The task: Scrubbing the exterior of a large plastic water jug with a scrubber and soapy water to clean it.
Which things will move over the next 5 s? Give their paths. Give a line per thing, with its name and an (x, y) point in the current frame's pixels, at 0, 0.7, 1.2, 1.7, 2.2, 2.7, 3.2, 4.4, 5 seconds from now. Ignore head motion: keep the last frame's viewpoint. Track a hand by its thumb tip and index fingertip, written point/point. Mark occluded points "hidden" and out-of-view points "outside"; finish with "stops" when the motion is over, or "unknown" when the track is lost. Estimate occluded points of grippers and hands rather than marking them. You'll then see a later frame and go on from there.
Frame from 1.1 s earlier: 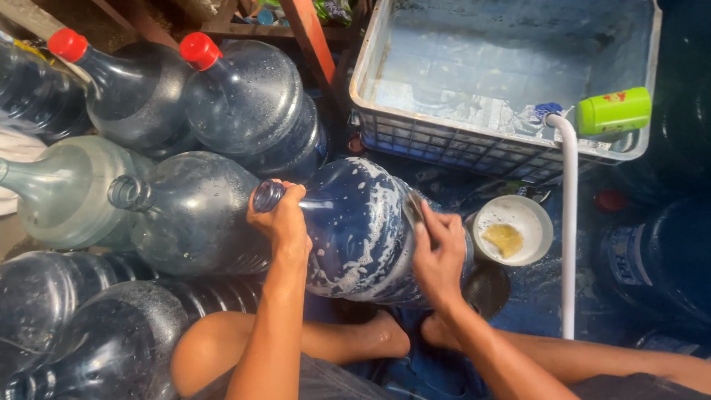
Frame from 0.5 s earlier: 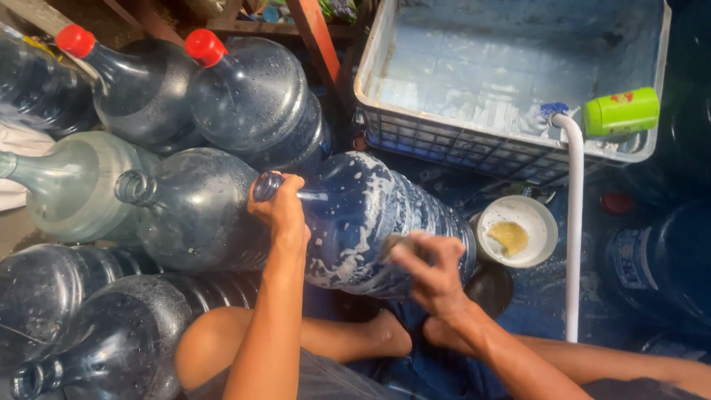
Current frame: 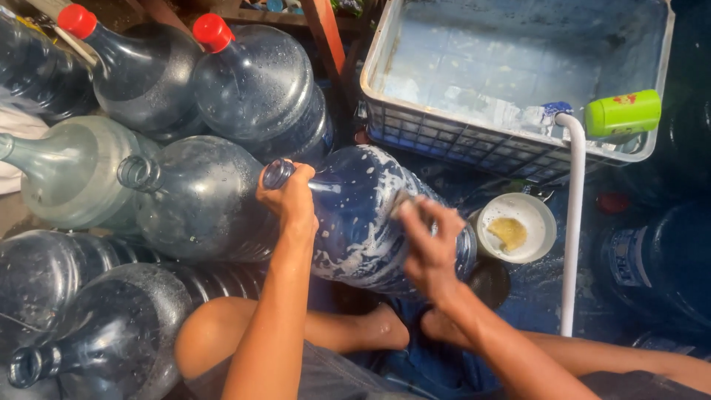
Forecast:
soapy blue water jug: (364, 220) (362, 223) (363, 228) (374, 234) (356, 238) (366, 224) (367, 227) (378, 211) (372, 224)
small brown scrubber: (402, 206) (402, 184) (490, 217) (493, 197) (380, 217) (374, 253) (402, 189) (493, 191) (414, 190)
left hand: (309, 170)/(285, 163) (311, 176)/(294, 167) (301, 204)/(284, 184) (312, 196)/(283, 173) (303, 195)/(273, 188) (302, 181)/(268, 178) (314, 181)/(283, 171) (322, 179)/(286, 159) (318, 186)/(303, 178)
right hand: (403, 238)/(389, 216) (414, 220)/(391, 194) (493, 229)/(495, 205) (501, 212)/(506, 191) (399, 248)/(381, 221) (409, 261)/(375, 240) (418, 228)/(390, 198) (500, 203)/(504, 177) (425, 234)/(407, 190)

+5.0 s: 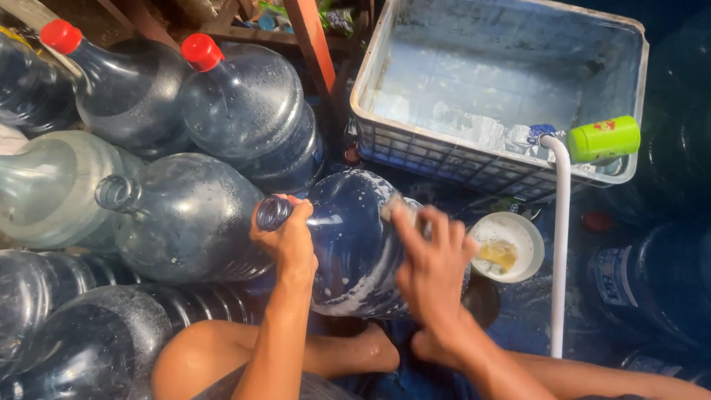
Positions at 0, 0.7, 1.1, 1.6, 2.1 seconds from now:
small brown scrubber: (398, 211) (371, 261) (367, 249) (394, 211) (399, 272)
left hand: (302, 208)/(287, 199) (292, 211)/(275, 205) (296, 216)/(277, 213) (293, 214)/(273, 215) (276, 211)/(260, 210)
right hand: (411, 255)/(391, 211) (401, 298)/(368, 252) (396, 272)/(366, 245) (401, 246)/(393, 220) (408, 286)/(392, 265)

